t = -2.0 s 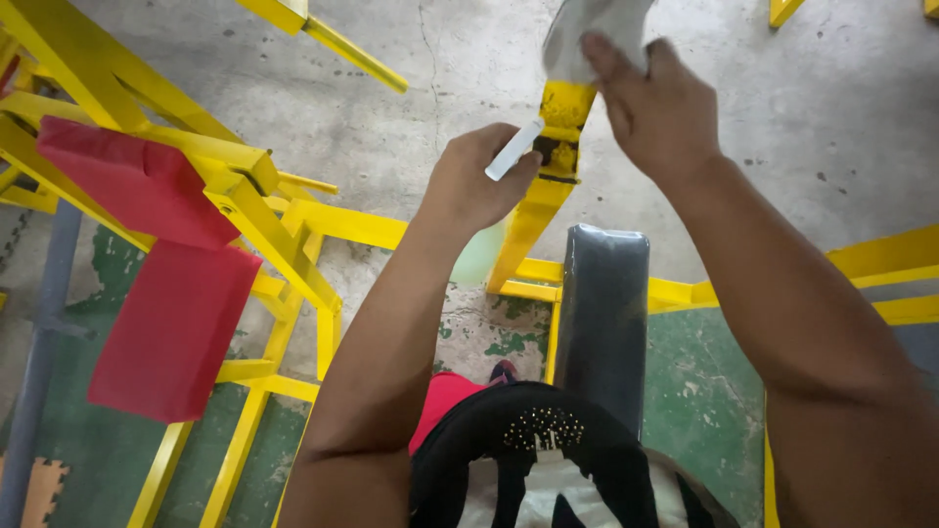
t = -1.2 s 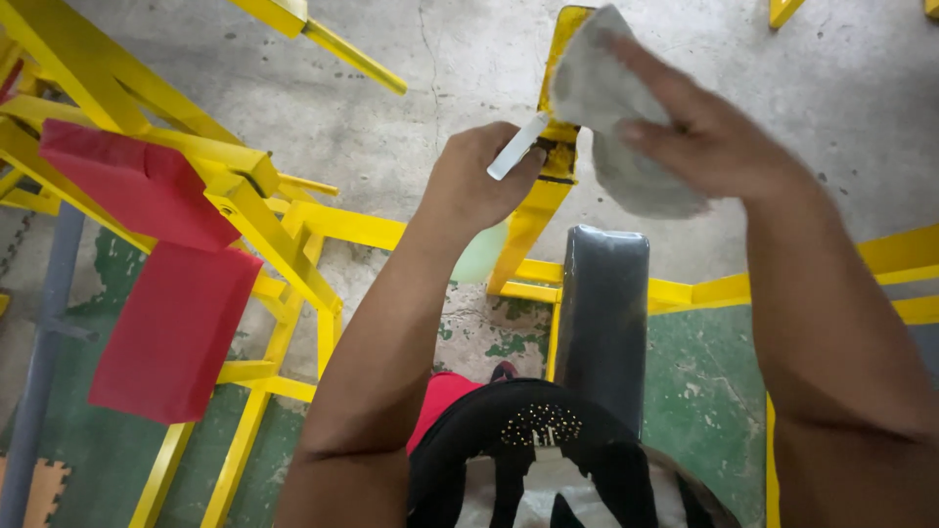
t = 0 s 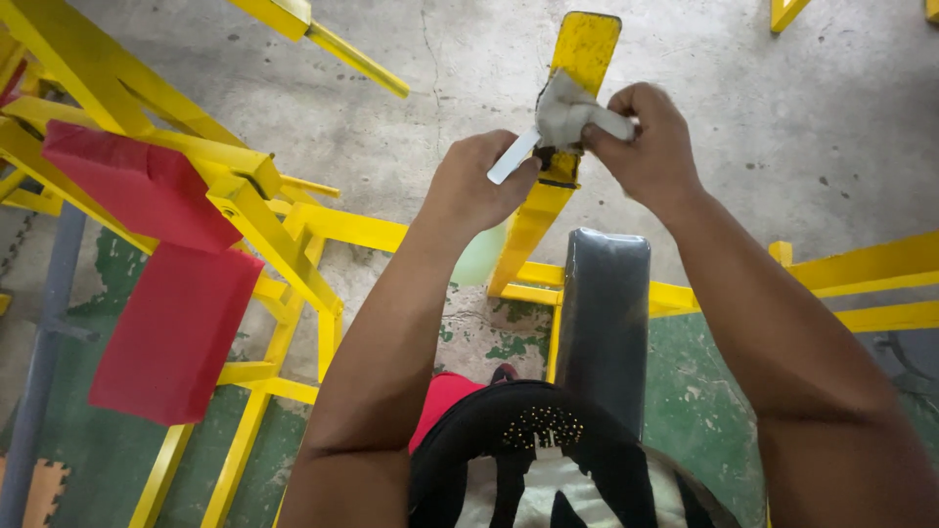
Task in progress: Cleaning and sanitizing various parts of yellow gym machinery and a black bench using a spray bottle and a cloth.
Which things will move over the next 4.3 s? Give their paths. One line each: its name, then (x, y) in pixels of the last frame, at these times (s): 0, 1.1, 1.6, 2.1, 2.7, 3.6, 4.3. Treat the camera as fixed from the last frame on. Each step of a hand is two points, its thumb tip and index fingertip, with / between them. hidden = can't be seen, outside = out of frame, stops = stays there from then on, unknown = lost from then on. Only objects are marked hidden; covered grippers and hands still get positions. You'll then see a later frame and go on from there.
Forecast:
pale green spray bottle with white nozzle: (491, 216) (491, 216) (481, 226) (483, 229) (462, 219) (447, 209) (449, 229)
grayish white cleaning cloth: (572, 114) (563, 91) (551, 95) (547, 127) (558, 151) (542, 190) (579, 227)
left hand: (532, 164)/(527, 156) (531, 164)/(525, 153) (520, 174)/(513, 163) (523, 179)/(516, 171) (513, 168)/(507, 161) (490, 170)/(491, 161) (487, 200)/(497, 190)
right hand: (595, 130)/(621, 108) (566, 135)/(571, 95) (572, 129)/(561, 94) (574, 157)/(559, 128) (565, 159)/(565, 135) (538, 219)/(537, 205) (563, 249)/(577, 233)

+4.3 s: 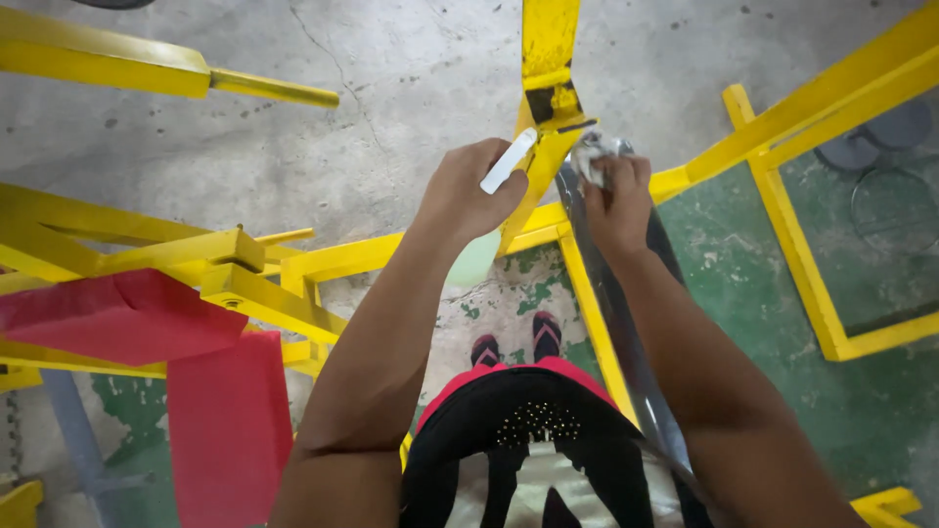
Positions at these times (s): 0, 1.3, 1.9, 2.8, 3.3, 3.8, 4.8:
pale green spray bottle with white nozzle: (487, 220) (524, 254) (532, 264) (429, 207) (413, 200) (411, 196) (419, 195)
grayish white cleaning cloth: (597, 158) (523, 206) (539, 162) (510, 178) (514, 102) (515, 93) (504, 181)
left hand: (515, 175)/(516, 160) (535, 238)/(536, 225) (537, 240)/(530, 216) (447, 169)/(445, 144) (436, 167)/(444, 142) (432, 165)/(441, 143) (445, 170)/(456, 148)
right hand: (588, 186)/(598, 165) (535, 222)/(535, 201) (545, 184)/(548, 162) (521, 221)/(512, 184) (497, 177)/(496, 127) (481, 172)/(491, 120) (489, 224)/(493, 183)

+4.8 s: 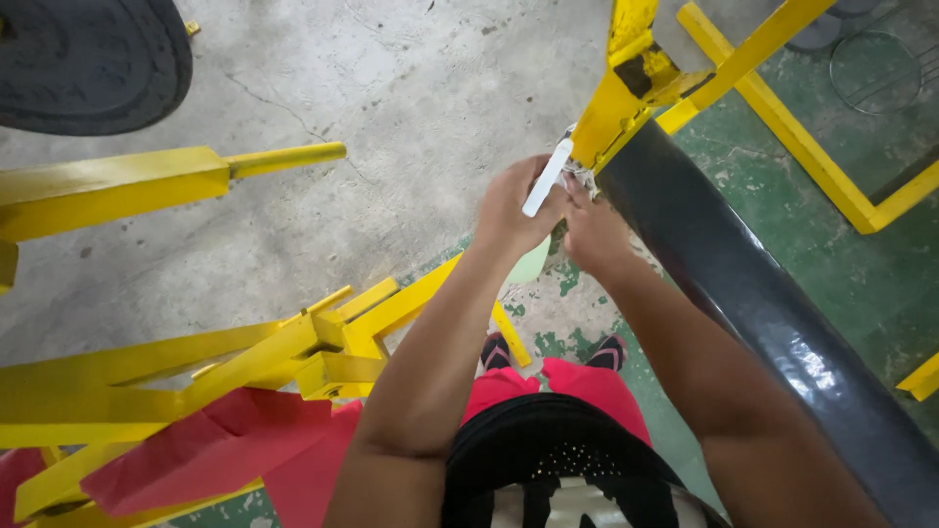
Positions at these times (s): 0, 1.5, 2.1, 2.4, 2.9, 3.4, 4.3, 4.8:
pale green spray bottle with white nozzle: (534, 224) (610, 264) (654, 233) (639, 227) (611, 196) (625, 183) (650, 203) (685, 220)
grayish white cleaning cloth: (578, 179) (666, 246) (671, 219) (673, 221) (585, 131) (642, 165) (724, 179) (738, 223)
left hand: (560, 190)/(558, 164) (618, 262)/(626, 242) (661, 220)/(659, 207) (643, 206)/(637, 204) (612, 180)/(608, 177) (625, 168)/(623, 163) (660, 186)/(656, 179) (699, 209)/(697, 203)
right hand: (576, 227)/(567, 184) (655, 262)/(657, 250) (670, 238)/(658, 215) (673, 238)/(659, 222) (583, 144)/(569, 133) (634, 185)/(628, 165) (706, 196)/(723, 179) (740, 230)/(751, 225)

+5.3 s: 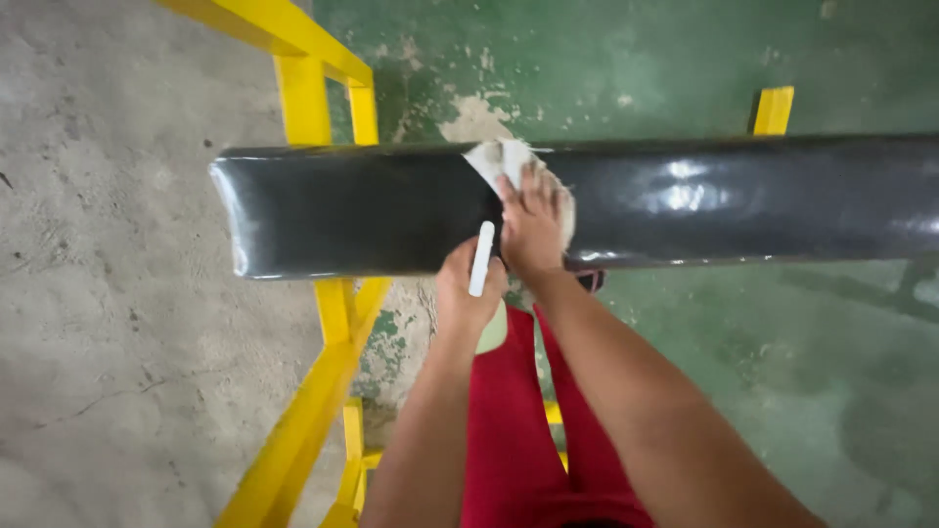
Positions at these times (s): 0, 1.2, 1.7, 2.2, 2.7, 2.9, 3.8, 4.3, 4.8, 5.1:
pale green spray bottle with white nozzle: (486, 298) (656, 309) (666, 295) (634, 273) (606, 274) (600, 273) (568, 256) (564, 261) (522, 296) (583, 325)
grayish white cleaning cloth: (518, 179) (831, 198) (693, 125) (671, 175) (645, 208) (635, 143) (549, 126) (650, 122) (513, 167) (649, 223)
left hand: (495, 261)/(486, 239) (670, 277)/(661, 253) (679, 258)/(670, 237) (654, 239)/(643, 223) (628, 240)/(616, 224) (618, 240)/(606, 223) (577, 219)/(566, 212) (574, 225)/(563, 207) (523, 261)/(512, 243) (584, 290)/(573, 267)
right hand: (516, 212)/(513, 177) (796, 243)/(820, 205) (683, 167)/(687, 134) (672, 223)/(668, 188) (644, 254)/(645, 219) (632, 190)/(635, 153) (548, 143)/(545, 139) (657, 140)/(653, 134) (540, 209)/(524, 178) (652, 269)/(642, 242)

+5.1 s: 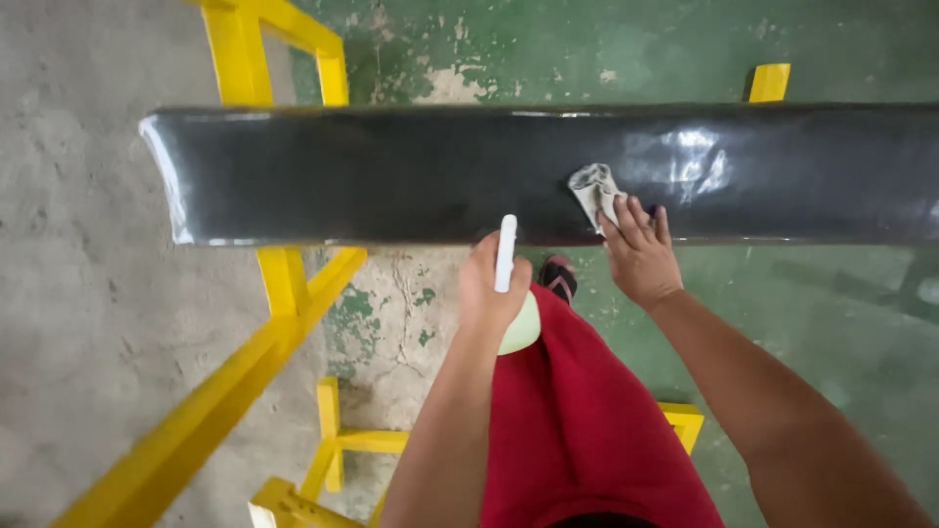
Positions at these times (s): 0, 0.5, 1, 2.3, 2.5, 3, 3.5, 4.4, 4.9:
pale green spray bottle with white nozzle: (512, 296) (502, 334) (493, 354) (514, 359) (537, 351) (648, 318) (709, 269) (640, 188) (659, 173)
grayish white cleaning cloth: (599, 194) (457, 190) (566, 236) (644, 186) (626, 184) (844, 184) (698, 182) (693, 138) (743, 96)
left hand: (515, 258)/(505, 234) (499, 303)/(492, 296) (489, 321)/(481, 305) (530, 325)/(526, 300) (557, 318)/(553, 293) (671, 291)/(666, 263) (732, 236)/(717, 215) (671, 151)/(661, 133) (695, 137)/(680, 128)
right hand: (602, 243)/(591, 213) (501, 251)/(474, 211) (599, 271)/(568, 250) (640, 243)/(636, 206) (600, 235)/(596, 203) (826, 224)/(850, 188) (704, 221)/(706, 196) (677, 159)/(664, 134) (723, 114)/(717, 110)

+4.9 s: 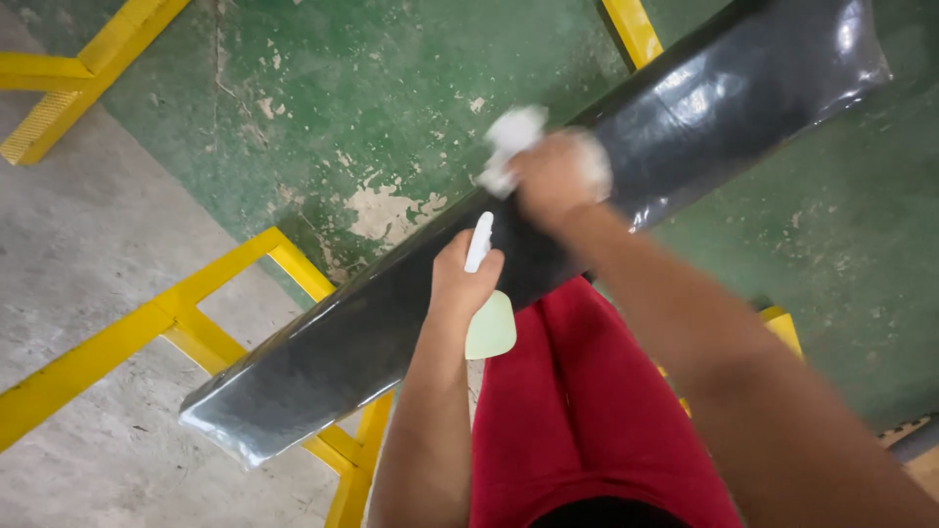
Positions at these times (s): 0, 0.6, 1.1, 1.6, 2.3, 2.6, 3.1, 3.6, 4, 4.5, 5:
pale green spray bottle with white nozzle: (486, 293) (506, 264) (606, 209) (707, 156) (803, 131) (798, 156) (743, 213) (587, 339) (552, 366) (584, 338) (674, 263)
grayish white cleaning cloth: (536, 151) (653, 71) (699, 33) (703, 34) (918, 12) outside (843, 106) (589, 285) (722, 142) (601, 200) (702, 82)
left hand: (493, 252)/(483, 241) (518, 221)/(508, 207) (621, 164)/(607, 155) (731, 105)/(707, 96) (842, 85)/(815, 71) (834, 114)/(810, 104) (773, 173)/(756, 154) (591, 299)/(577, 283) (551, 331)/(537, 311) (587, 301)/(573, 280) (679, 222)/(662, 200)
right hand: (528, 177)/(524, 173) (627, 109)/(624, 85) (693, 64)/(675, 55) (700, 59)/(681, 53) (905, 69)/(904, 21) (869, 19)/outside (808, 123)/(838, 91) (601, 275)/(591, 254) (694, 204)/(692, 161) (631, 242)/(612, 205) (715, 129)/(712, 98)

